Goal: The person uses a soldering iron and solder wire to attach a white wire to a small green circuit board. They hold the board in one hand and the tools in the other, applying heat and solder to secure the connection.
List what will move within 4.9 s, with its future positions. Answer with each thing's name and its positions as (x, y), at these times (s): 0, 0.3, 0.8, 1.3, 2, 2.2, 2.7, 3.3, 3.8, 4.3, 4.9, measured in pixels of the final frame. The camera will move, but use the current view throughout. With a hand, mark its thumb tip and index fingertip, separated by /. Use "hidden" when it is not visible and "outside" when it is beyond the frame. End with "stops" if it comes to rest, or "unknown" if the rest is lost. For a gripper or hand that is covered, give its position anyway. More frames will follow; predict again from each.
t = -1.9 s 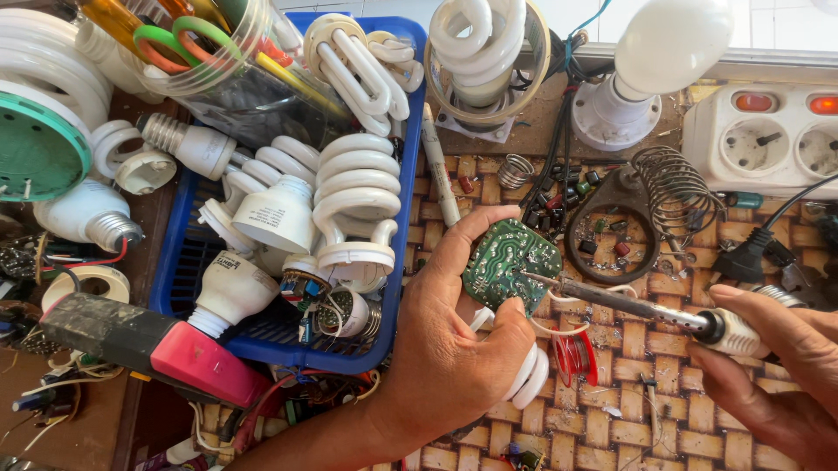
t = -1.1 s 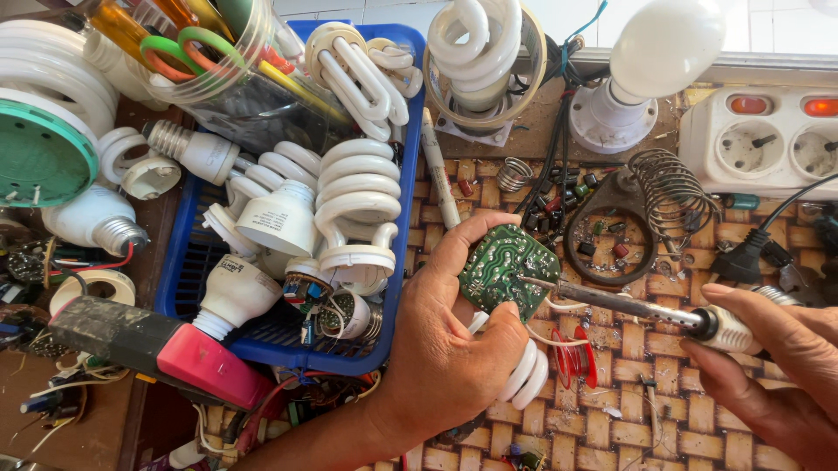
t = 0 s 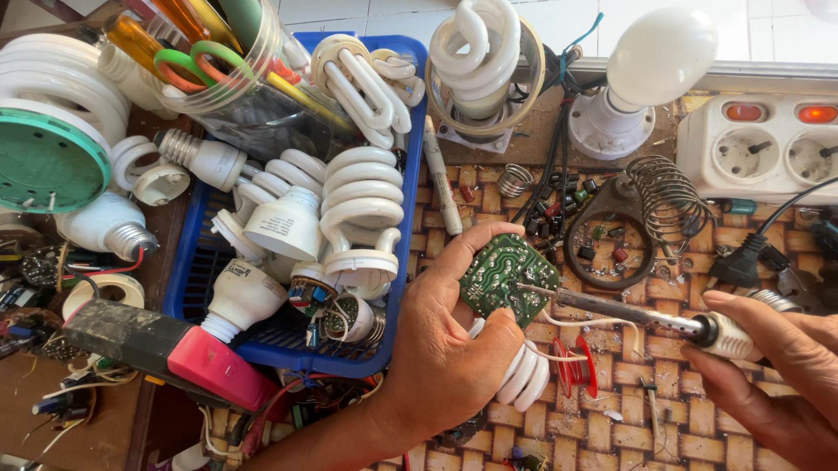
small green circuit board with white wires: (509, 280) (509, 283) (506, 278) (508, 279) (511, 283) (513, 283) (513, 278) (516, 279) (523, 278) (489, 259) (498, 277)
soldering iron: (708, 330) (710, 329) (704, 325) (704, 325) (701, 330) (700, 331) (702, 324) (704, 325) (756, 327) (775, 304) (745, 373)
left hand: (498, 317)/(521, 236) (500, 323)/(524, 241) (500, 314)/(517, 235) (499, 315)/(517, 234) (503, 315)/(523, 236) (504, 319)/(521, 238) (509, 308)/(522, 233) (514, 310)/(523, 234) (523, 310)/(523, 231) (494, 287)/(479, 218) (504, 306)/(490, 232)
right hand: (701, 358)/(715, 293) (703, 363)/(720, 294) (701, 358)/(715, 293) (701, 359)/(710, 296) (693, 358)/(704, 299) (686, 354)/(699, 300) (692, 354)/(706, 295) (695, 360)/(704, 295) (700, 373)/(704, 311) (689, 332)/(688, 319) (674, 397)/(669, 383)

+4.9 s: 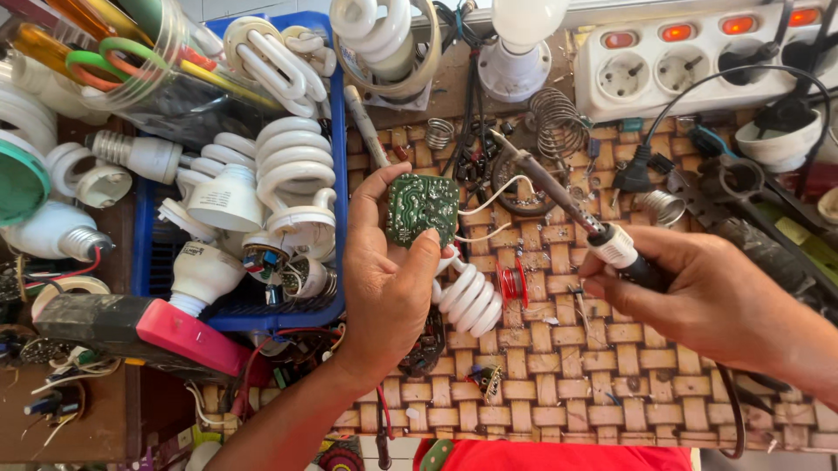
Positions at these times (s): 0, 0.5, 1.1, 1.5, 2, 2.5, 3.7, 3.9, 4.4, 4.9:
small green circuit board with white wires: (422, 211) (411, 227) (395, 271) (439, 293) (431, 308) (468, 305) (484, 324) (490, 315) (479, 324) (418, 298)
soldering iron: (608, 242) (633, 254) (624, 269) (584, 257) stops
red spool of solder wire: (512, 283) (512, 283) (512, 283) (512, 283) (524, 294) (598, 291) (525, 327) (550, 334) (535, 344) (469, 318)
left hand: (430, 234)/(408, 173) (420, 252)/(392, 189) (404, 291)/(369, 231) (442, 311)/(424, 253) (430, 334)/(407, 267) (468, 325)/(485, 288) (570, 378)/(526, 344) (543, 353)/(537, 324) (515, 364)/(516, 331) (444, 315)/(455, 311)
right hand: (592, 291)/(589, 282) (637, 296)/(637, 290) (634, 302)/(656, 307) (584, 291)/(618, 267) (511, 337)/(513, 281) (654, 359)/(584, 287) (560, 386)/(571, 395) (551, 393)/(539, 383) (610, 277)/(604, 263) (598, 359)/(559, 338)

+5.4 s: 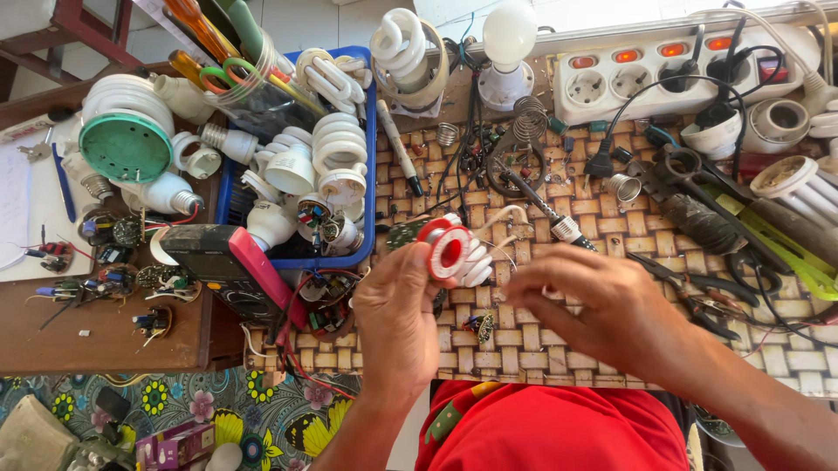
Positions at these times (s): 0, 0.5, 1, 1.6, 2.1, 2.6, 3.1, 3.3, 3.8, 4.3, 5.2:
small green circuit board with white wires: (406, 235) (406, 229) (463, 202) (698, 146) (518, 190) (412, 232) (407, 230) (404, 234) (396, 245) (418, 234) (422, 226)
red spool of solder wire: (445, 247) (444, 240) (498, 218) (740, 169) (556, 209) (447, 233) (457, 258) stops
white spiral fluorescent tube: (473, 264) (476, 255) (489, 257) (760, 175) (724, 173) (724, 173) hidden hidden hidden hidden hidden
left hand: (422, 257)/(435, 250) (426, 243)/(436, 244) (481, 216)/(492, 218) (740, 158)/(743, 163) (540, 203)/(559, 207) (433, 238)/(436, 232) (411, 237)/(404, 208) (408, 242)/(388, 210) (406, 258)/(377, 224) (423, 251)/(402, 216) (430, 239)/(401, 211)
right hand: (515, 300)/(508, 296) (460, 269)/(475, 231) (476, 279)/(494, 237) (739, 192)/(807, 143) (690, 267)/(623, 228) (515, 236)/(459, 227) (486, 258)/(452, 239) (469, 284)/(459, 281) (457, 291)/(441, 269) (459, 262)/(448, 250) (462, 262)/(469, 268)

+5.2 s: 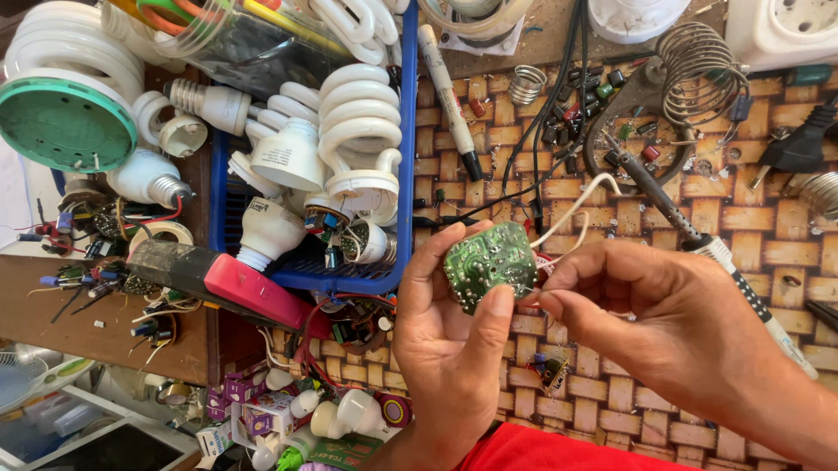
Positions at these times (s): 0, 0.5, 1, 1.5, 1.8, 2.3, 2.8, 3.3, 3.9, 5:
small green circuit board with white wires: (490, 267) (505, 267) (499, 266) (499, 267) (485, 266) (468, 267) (478, 272) (477, 264) (479, 260) (483, 268)
left hand: (502, 295)/(458, 236) (508, 303)/(470, 247) (518, 292)/(466, 238) (498, 290)/(463, 230) (484, 280)/(465, 224) (463, 274)/(465, 221) (464, 272)/(486, 230) (465, 258)/(507, 233) (464, 257)/(516, 239) (448, 255)/(511, 243)
right hand: (543, 302)/(553, 312) (547, 299)/(553, 310) (544, 313)/(554, 319) (540, 315)/(553, 319) (537, 338)/(547, 336) (533, 375)/(550, 354) (541, 367)/(544, 346) (538, 352)/(551, 344) (540, 343)/(544, 329) (551, 326)/(552, 309)

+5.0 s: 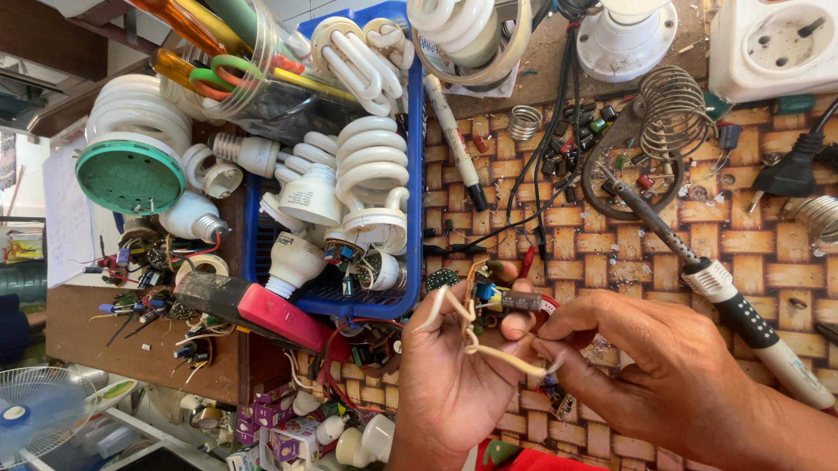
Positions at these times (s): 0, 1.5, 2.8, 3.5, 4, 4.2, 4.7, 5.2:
small green circuit board with white wires: (482, 297) (486, 320) (432, 325) (482, 315) (501, 325) (499, 326) (502, 319) (493, 315)
left hand: (450, 286)/(508, 273) (473, 297)/(521, 302) (420, 337)/(411, 285) (487, 346)/(454, 293) (512, 345)/(475, 306) (500, 338)/(478, 305) (504, 330)/(474, 292) (498, 332)/(461, 291)
right hand: (546, 352)/(546, 336) (544, 366)/(562, 348) (564, 321)/(554, 324) (534, 352)/(543, 348) (535, 350)/(552, 358) (533, 349)/(552, 359) (530, 354)/(544, 343) (533, 352)/(538, 345)

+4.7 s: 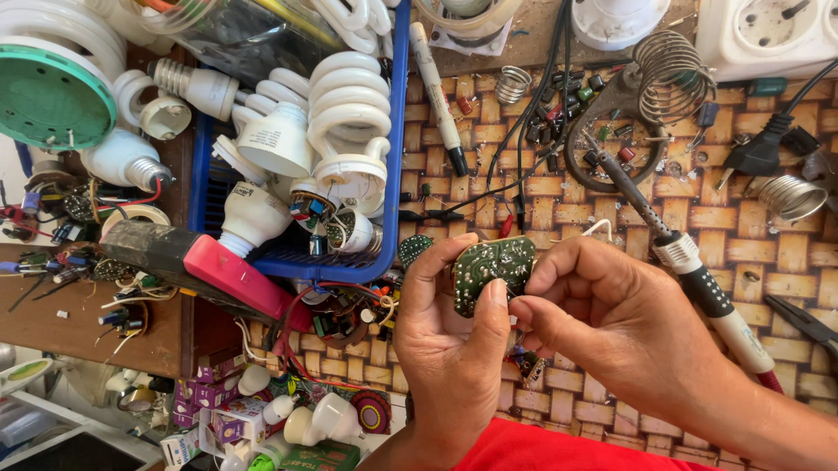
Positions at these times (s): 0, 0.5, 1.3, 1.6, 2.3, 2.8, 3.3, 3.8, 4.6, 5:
small green circuit board with white wires: (494, 275) (485, 270) (484, 268) (487, 268) (488, 266) (489, 264) (479, 255) (497, 230) (489, 209) (489, 210)
soldering iron: (674, 250) (674, 250) (674, 250) (674, 250) (674, 250) (674, 250) (674, 250) (680, 243) (694, 249) (688, 251)
left hand: (495, 287)/(465, 246) (490, 288)/(451, 245) (490, 282)/(456, 244) (490, 282)/(456, 244) (493, 281)/(457, 241) (491, 279)/(461, 239) (484, 268)/(457, 228) (504, 243)/(477, 197) (492, 224)/(475, 176) (493, 222)/(475, 178)
right hand: (517, 314)/(531, 303) (520, 312)/(525, 305) (518, 311)/(518, 306) (516, 310)/(517, 304) (511, 322)/(517, 306) (511, 312)/(522, 303) (559, 294)/(567, 285) (676, 273)/(721, 259) (690, 285)/(717, 227) (682, 284)/(705, 230)

